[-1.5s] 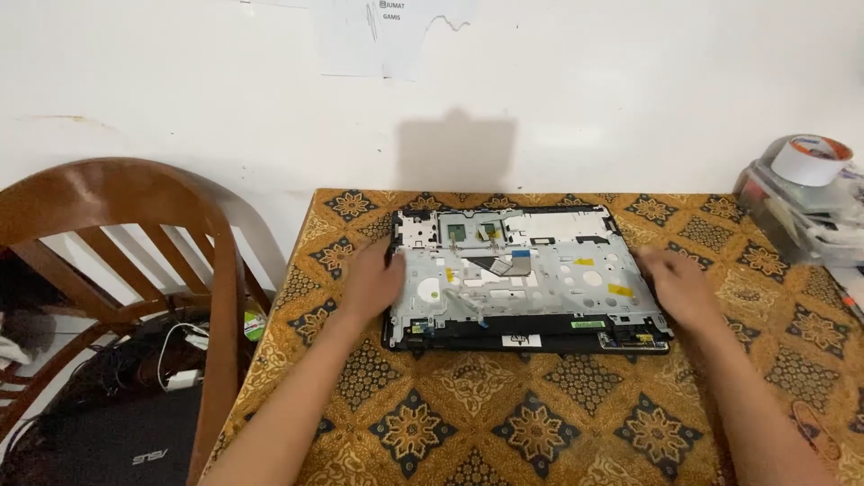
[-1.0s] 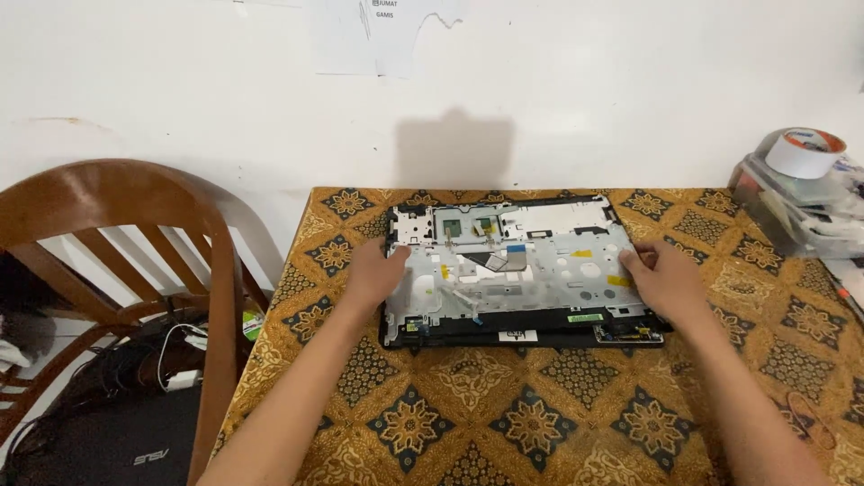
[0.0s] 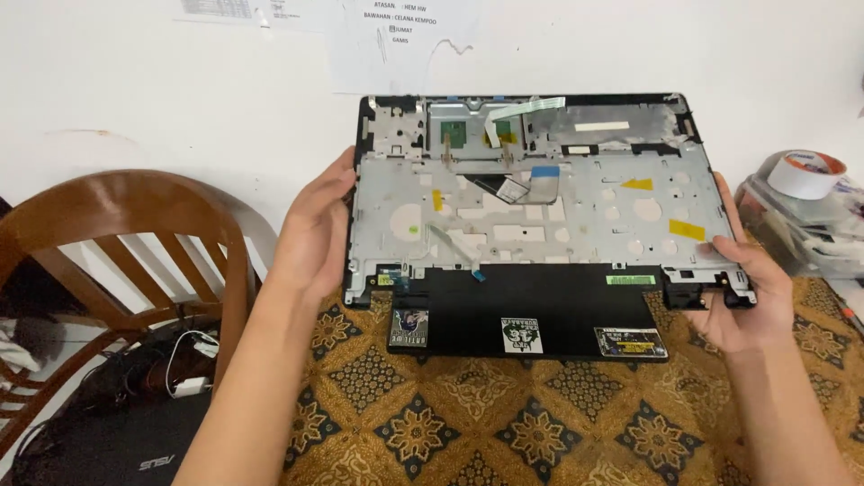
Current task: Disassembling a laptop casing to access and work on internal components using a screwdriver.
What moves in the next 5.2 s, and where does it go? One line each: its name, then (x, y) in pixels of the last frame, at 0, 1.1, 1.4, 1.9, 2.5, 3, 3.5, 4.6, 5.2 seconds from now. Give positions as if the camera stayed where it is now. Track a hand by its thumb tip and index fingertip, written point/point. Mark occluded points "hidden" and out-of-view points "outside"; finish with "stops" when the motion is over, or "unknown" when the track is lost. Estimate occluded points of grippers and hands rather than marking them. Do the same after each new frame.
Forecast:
laptop keyboard panel with silver backing: (533, 200) (539, 180) (538, 186) (531, 263) (527, 281) (524, 286) (482, 287) (314, 276) (255, 306)
black Acer laptop with stickers: (524, 313) (524, 313) (524, 313) (524, 313) (524, 313) (524, 313) (524, 313) (524, 313) (522, 292)
left hand: (352, 175)/(352, 149) (370, 208)/(337, 140) (373, 212)/(343, 141) (400, 258)/(396, 217) (407, 277)/(400, 241) (410, 276)/(402, 245) (385, 269)/(379, 244) (194, 296)/(204, 282) (138, 384)/(126, 375)
right hand: (717, 249)/(708, 181) (681, 266)/(716, 183) (679, 270)/(706, 186) (662, 309)/(651, 254) (649, 301)/(650, 276) (631, 288)/(628, 301) (590, 294)/(610, 289) (594, 273)/(594, 259) (622, 274)/(636, 269)

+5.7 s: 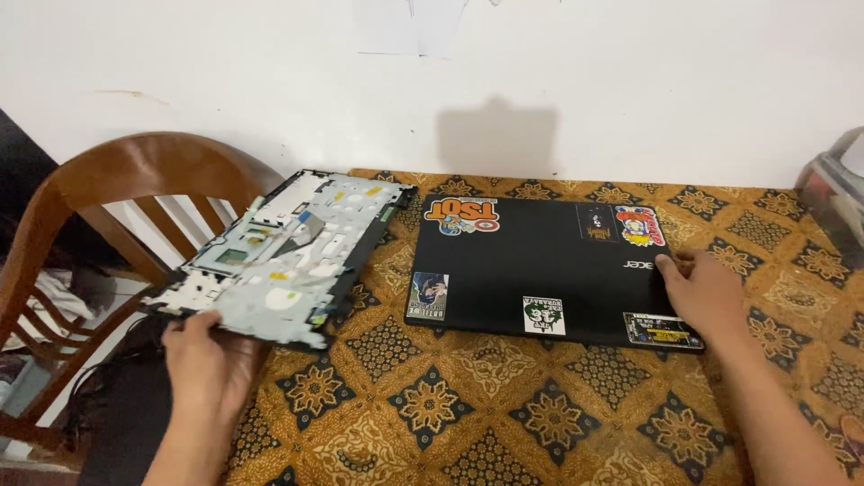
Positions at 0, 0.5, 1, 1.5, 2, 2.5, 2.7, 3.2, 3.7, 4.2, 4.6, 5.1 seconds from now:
laptop keyboard panel with silver backing: (290, 254) (312, 252) (329, 256) stops
black Acer laptop with stickers: (547, 267) (547, 267) (548, 268) (547, 266) (549, 268) (552, 269) (552, 266) (552, 263) (554, 257) (583, 259) (585, 268) (579, 276)
left hand: (214, 313)/(192, 317) (254, 319)/(229, 325) (285, 330)/(291, 326) (262, 332)/(262, 372) (190, 292)/(189, 314) (466, 252)/(415, 223) (491, 275)/(439, 215) (476, 226)/(429, 202) (472, 198)/(439, 207) (492, 192)/(476, 211) (492, 195)/(476, 216) (504, 235)/(467, 227)
right hand: (659, 255)/(671, 256) (664, 255)/(675, 266) (663, 256)/(674, 267) (662, 257)/(669, 266) (655, 258)/(671, 260) (645, 267)/(684, 300) (657, 279)/(685, 299) (626, 294)/(674, 245) (666, 246)/(687, 273) (711, 253)/(718, 293) (703, 273)/(716, 302) (697, 279)/(720, 289)

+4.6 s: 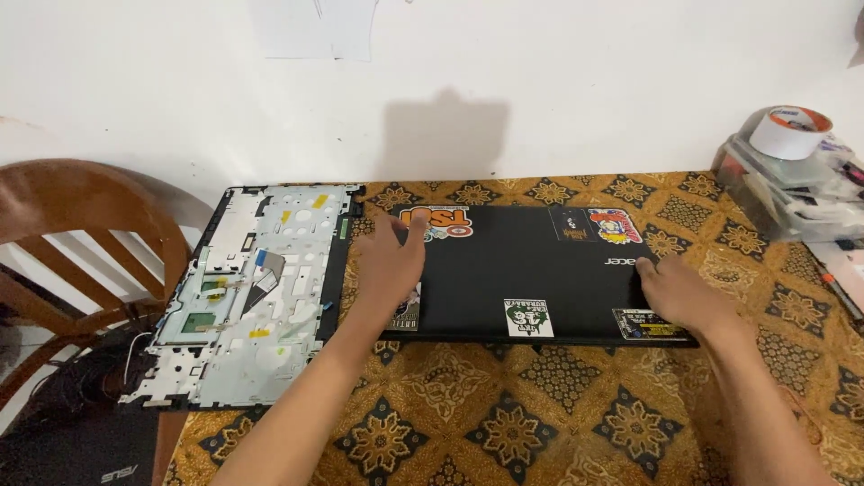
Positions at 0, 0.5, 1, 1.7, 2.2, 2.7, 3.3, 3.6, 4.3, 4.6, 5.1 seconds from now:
black Acer laptop with stickers: (527, 273) (523, 280) (514, 277) (508, 278) (508, 278) (508, 278) (514, 277) (515, 275) (520, 277) (521, 278) (513, 279)
left hand: (421, 209)/(409, 231) (441, 248)/(403, 242) (515, 367)/(500, 327) (474, 417)/(471, 378) (473, 417)/(472, 379) (465, 414)/(467, 384) (477, 420)/(474, 376) (478, 422)/(477, 366) stops
right hand: (639, 265)/(652, 292) (633, 271)/(655, 278) (548, 344)/(552, 277) (576, 321)/(587, 280) (586, 310)/(591, 291) (553, 365)/(556, 307) (561, 358)/(542, 348) (549, 361)/(540, 363) (570, 339)/(543, 332) (588, 297)/(582, 294) (601, 203)/(581, 191)

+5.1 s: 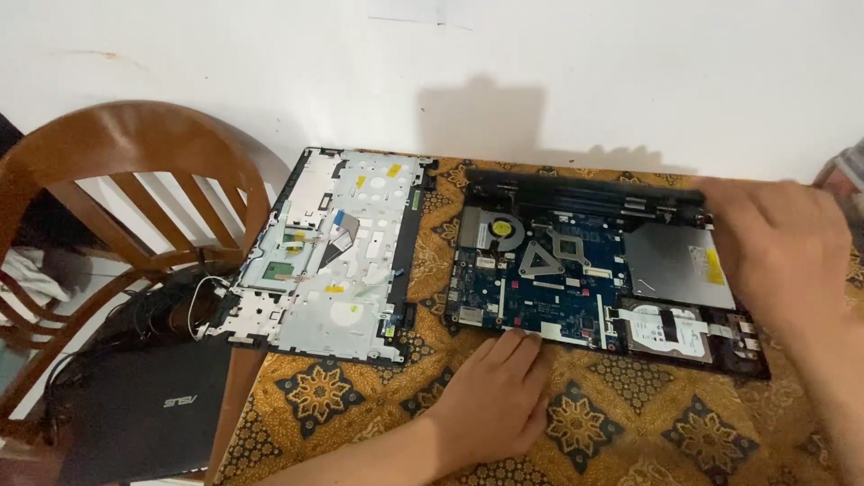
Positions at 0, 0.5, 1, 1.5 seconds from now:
black Acer laptop with stickers: (601, 267) (604, 236) (612, 214) (610, 211)
right hand: (717, 198)/(697, 183) (721, 86)/(703, 71) (704, 27)/(699, 26) (682, 16)/(675, 18)

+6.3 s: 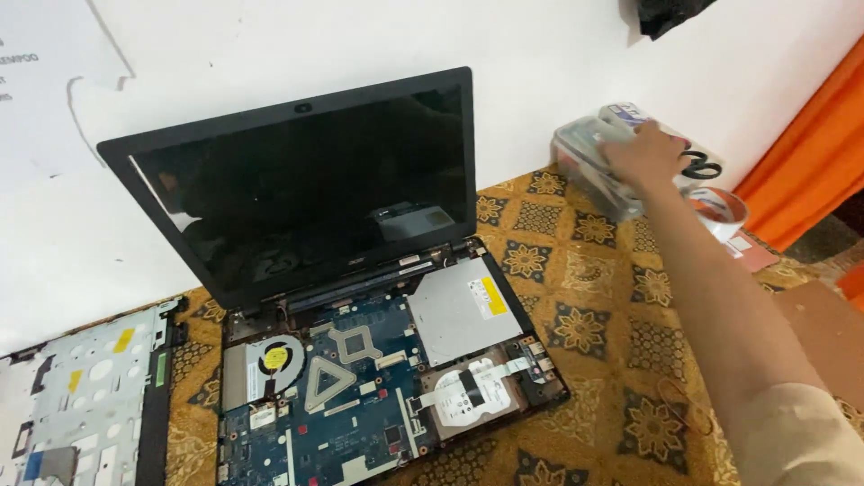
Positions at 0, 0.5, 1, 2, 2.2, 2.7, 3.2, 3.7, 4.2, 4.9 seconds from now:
small clear plastic tool case: (601, 143) (611, 115) outside outside outside outside outside outside outside outside
right hand: (608, 143)/(638, 133) (646, 91)/(653, 96) (457, 461)/(450, 456) outside outside outside outside outside outside outside

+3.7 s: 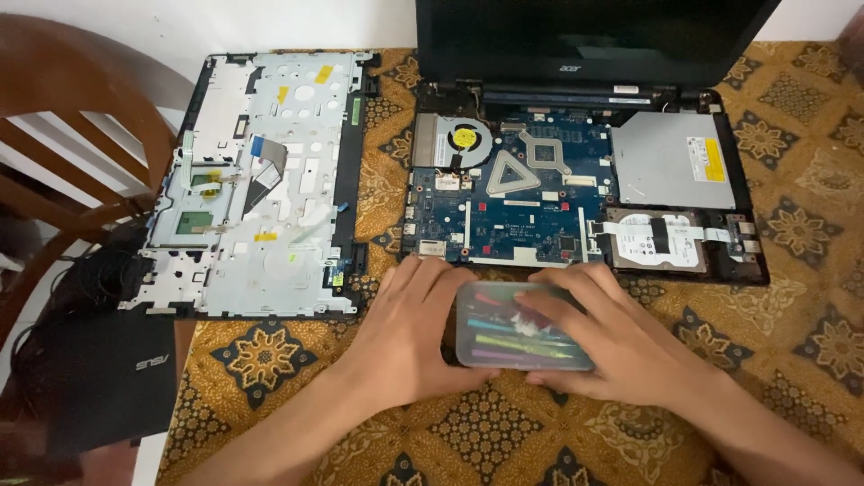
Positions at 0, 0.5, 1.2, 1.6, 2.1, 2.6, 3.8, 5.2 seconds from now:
small clear plastic tool case: (521, 327) (525, 332) (512, 340) (533, 336) (534, 330) (518, 329) (528, 339) (539, 338)
yellow-green screwdriver with black cap: hidden hidden hidden (524, 357) (524, 357) (502, 357) (674, 269) (599, 312)
left hand: (494, 367)/(478, 284) (506, 382)/(491, 281) (509, 381)/(496, 292) (507, 388)/(486, 265) (509, 391)/(478, 277) (511, 395)/(484, 276) (516, 391)/(503, 308) (519, 386)/(511, 347)
right hand: (530, 379)/(522, 296) (530, 378)/(520, 304) (530, 379)/(513, 313) (563, 333)/(555, 289) (599, 256)/(615, 242) (531, 382)/(526, 356) (645, 283)/(639, 269) (573, 328)/(573, 292)

